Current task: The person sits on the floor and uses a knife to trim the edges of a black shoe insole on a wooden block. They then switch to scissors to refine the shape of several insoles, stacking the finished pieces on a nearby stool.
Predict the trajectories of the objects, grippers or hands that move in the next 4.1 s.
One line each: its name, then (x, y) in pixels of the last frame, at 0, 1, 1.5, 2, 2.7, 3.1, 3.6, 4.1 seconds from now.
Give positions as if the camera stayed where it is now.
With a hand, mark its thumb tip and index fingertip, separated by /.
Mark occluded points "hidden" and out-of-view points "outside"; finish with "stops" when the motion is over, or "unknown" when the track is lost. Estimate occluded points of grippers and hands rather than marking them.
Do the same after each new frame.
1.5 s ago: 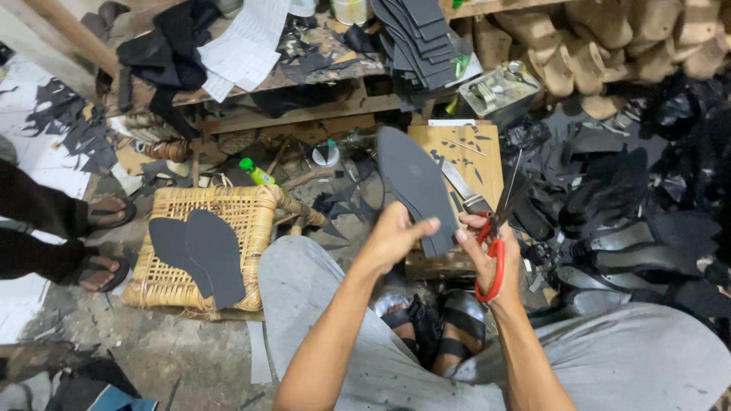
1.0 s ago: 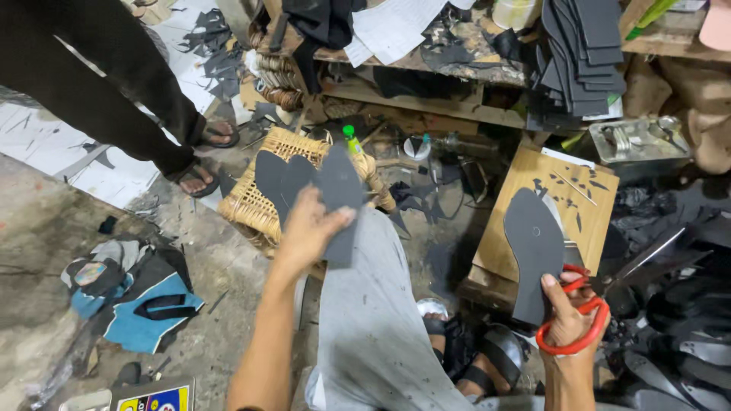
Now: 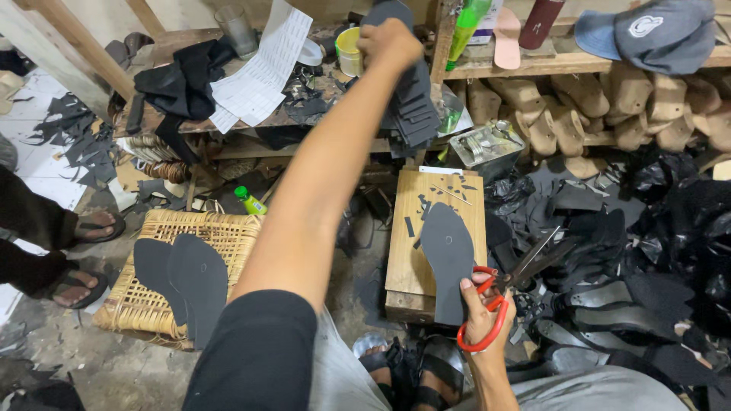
red-handled scissors: (500, 291) (498, 290) (504, 288) (508, 296) (470, 289) (468, 289) (466, 285) (452, 287)
black insole with circle mark: (448, 260) (445, 258) (451, 253) (452, 247) (414, 263) (413, 264) (384, 250) (378, 249)
plain black insole: (394, 29) (402, 54) (402, 54) (402, 54) (402, 54) (402, 54) hidden hidden
plain black insole: hidden (419, 9) (366, 216) (400, 257) (403, 267) (408, 268) (382, 253) (375, 252)
left hand: (411, 42)/(393, 33) (412, 18)/(405, 5) (362, 198)/(366, 174) (367, 229)/(411, 219) (366, 234)/(431, 229) (403, 246)/(434, 240) (358, 220)/(397, 211) (353, 220)/(389, 211)
right hand: (465, 283)/(476, 279) (463, 280)/(474, 276) (469, 279)/(480, 272) (468, 285)/(480, 279) (433, 295)/(446, 290) (431, 295)/(444, 287) (432, 290)/(436, 287) (424, 293)/(422, 294)

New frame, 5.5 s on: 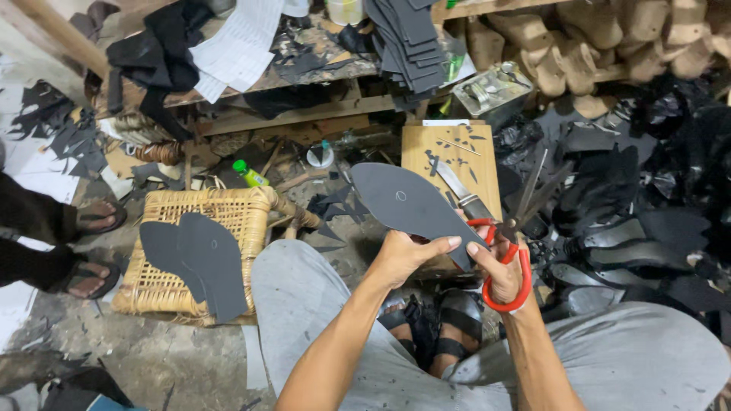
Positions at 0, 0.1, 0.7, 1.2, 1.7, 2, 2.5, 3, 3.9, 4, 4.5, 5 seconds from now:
red-handled scissors: (512, 234) (510, 233) (436, 254) (440, 253) (439, 255) (447, 249) (478, 237) (509, 238) (519, 224) (516, 222) stops
black insole with circle mark: (411, 209) (411, 209) (366, 212) (369, 214) (361, 207) (371, 207) (377, 192) (454, 209) (464, 213) stops
plain black insole: (410, 212) (410, 213) (372, 214) (375, 215) (367, 209) (377, 209) (379, 195) (413, 202) (233, 232) (232, 230) (217, 227) (233, 220)
left hand: (454, 243)/(452, 221) (455, 242)/(452, 224) (408, 204)/(397, 186) (414, 208)/(403, 188) (405, 203)/(394, 183) (417, 208)/(408, 189) (414, 213)/(419, 205) (426, 231)/(426, 210) (258, 255)/(221, 235) (257, 249)/(219, 231) (239, 238)/(200, 231) (265, 231)/(230, 218)
right hand: (472, 246)/(479, 238) (472, 244)/(477, 238) (422, 259)/(420, 258) (424, 256)/(423, 257) (425, 257)/(431, 271) (431, 250)/(432, 266) (451, 239)/(451, 247) (478, 238)/(481, 230) (486, 229)/(492, 222) (487, 232)/(492, 223) (485, 233)/(489, 225) (480, 232)/(487, 224)

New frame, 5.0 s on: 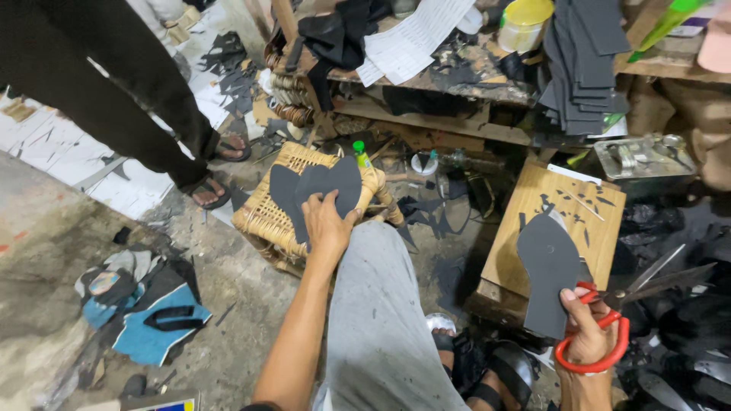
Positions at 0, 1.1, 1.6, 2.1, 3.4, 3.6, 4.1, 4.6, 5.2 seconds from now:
red-handled scissors: (608, 304) (597, 310) (633, 325) (575, 306) (576, 304) (580, 303) (561, 298) (597, 309) (520, 296)
black insole with circle mark: (549, 271) (541, 270) (576, 264) (535, 253) (526, 250) (507, 236) (493, 228) (515, 234) (464, 219)
plain black insole: (600, 23) outside (499, 204) (519, 220) (521, 250) (507, 238) (493, 230) (516, 237) (472, 223)
left hand: (358, 210)/(335, 186) outside (501, 219)/(510, 203) (496, 208)/(550, 217) (528, 230)/(561, 240) (503, 207)/(541, 214) (480, 195)/(515, 195) (538, 283)/(551, 253) (519, 236)/(512, 210)
right hand: (567, 297)/(577, 292) (557, 296)/(562, 294) (589, 304)/(591, 296) (536, 292)/(548, 291) (539, 292)/(547, 294) (543, 292)/(544, 294) (541, 290)/(521, 287) (553, 301)/(561, 287) (500, 294)/(495, 296)

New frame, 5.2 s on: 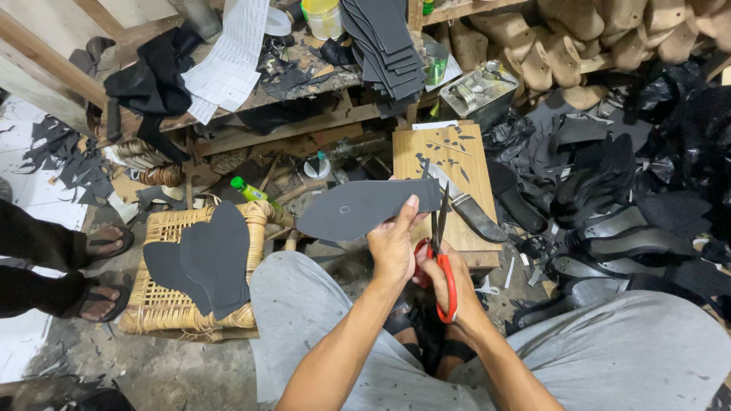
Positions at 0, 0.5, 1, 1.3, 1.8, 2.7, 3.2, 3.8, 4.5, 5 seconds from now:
red-handled scissors: (439, 251) (445, 250) (443, 247) (446, 245) (489, 227) (503, 224) (486, 198) (518, 212) (510, 212) (507, 213)
black insole with circle mark: (363, 208) (371, 211) (368, 206) (371, 202) (422, 209) (460, 213) (439, 205) stops
plain black insole: (368, 210) (374, 214) (369, 209) (371, 206) (412, 213) (350, 187) (267, 233) (157, 281) (186, 258) (163, 253)
plain black insole: (228, 256) (228, 256) (228, 256) (228, 256) (228, 256) (228, 256) (228, 256) (228, 256) (238, 233) (248, 247)
left hand: (412, 201)/(398, 181) (420, 205)/(404, 185) (417, 204)/(404, 184) (418, 207)/(405, 187) (436, 240)/(439, 225) (348, 199)/(355, 184) (258, 233)/(240, 218) (150, 287)/(131, 277) (268, 235)/(220, 227) (181, 245)/(176, 244)
right hand: (422, 258)/(420, 261) (428, 252)/(428, 260) (429, 253)/(430, 269) (432, 250)/(433, 265) (466, 226)/(454, 225) (482, 217)/(491, 210) (485, 196)/(507, 204) (511, 204)/(519, 212) (506, 202)/(511, 210) (503, 204)/(508, 211)

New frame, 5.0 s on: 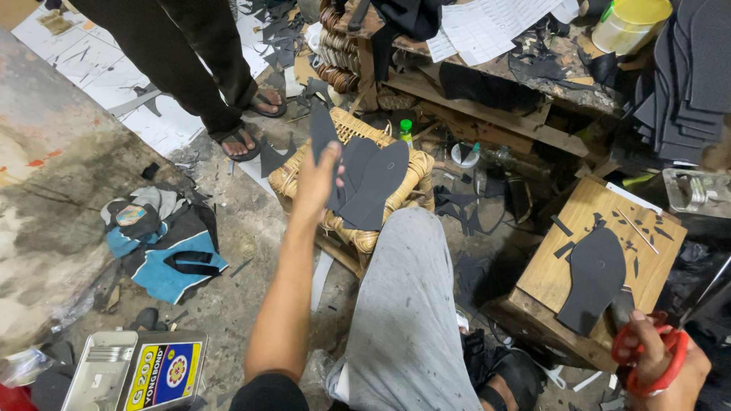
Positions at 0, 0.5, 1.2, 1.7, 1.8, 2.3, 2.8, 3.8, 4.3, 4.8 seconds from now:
red-handled scissors: (665, 337) (661, 329) (675, 341) (676, 344) (685, 348) outside (632, 365) (621, 377) stops
plain black insole: (380, 183) (386, 165) (339, 161) (345, 157) (346, 159) (343, 167) stops
stack of black insoles: (691, 80) (691, 80) (691, 80) (691, 80) (691, 80) (691, 80) (691, 80) (691, 80) (711, 61) (669, 130)
left hand: (341, 146)/(330, 141) (385, 193)/(362, 161) (344, 191)/(314, 147) (345, 202)/(331, 154) (341, 200)/(330, 154) (357, 188)/(356, 150) (570, 272)/(601, 250) (572, 143)/(584, 135) (581, 150)/(597, 145) (587, 172)/(625, 183)
right hand: (639, 318)/(637, 329) (633, 309)/(632, 322) (626, 317)/(633, 327) (628, 322)/(634, 333) (637, 321)/(641, 333) outside (623, 350)/(634, 358) (648, 104)/outside (679, 96)/outside (580, 221)/(667, 164)

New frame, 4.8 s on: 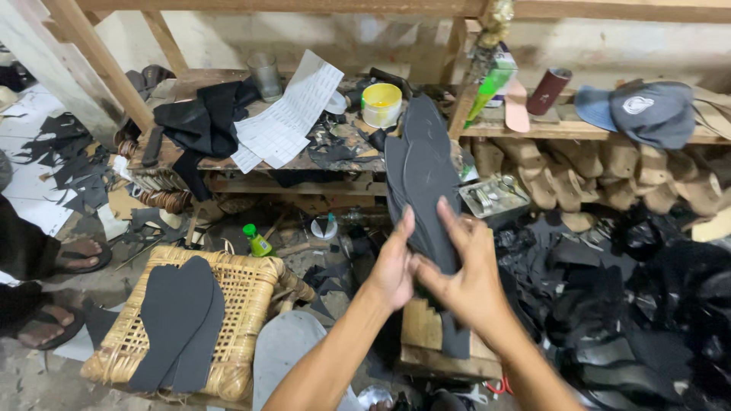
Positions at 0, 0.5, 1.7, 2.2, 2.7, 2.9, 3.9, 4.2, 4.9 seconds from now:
stack of black insoles: (425, 188) (425, 310) (420, 303) (432, 300) (424, 303) (432, 302) (433, 309) stops
left hand: (404, 223)/(435, 217) (412, 315)/(424, 301) (415, 316)/(409, 289) (408, 309)/(404, 288) (410, 311)/(406, 287) (409, 310)/(405, 287) (404, 306)/(409, 291) (408, 306)/(405, 289) (401, 306)/(403, 285)
right hand: (417, 266)/(444, 203) (446, 314)/(469, 277) (443, 308)/(439, 292) (469, 303)/(465, 282) (460, 300)/(450, 286) (478, 295)/(468, 282) (470, 295)/(460, 282) (456, 306)/(443, 290) (467, 302)/(463, 283)

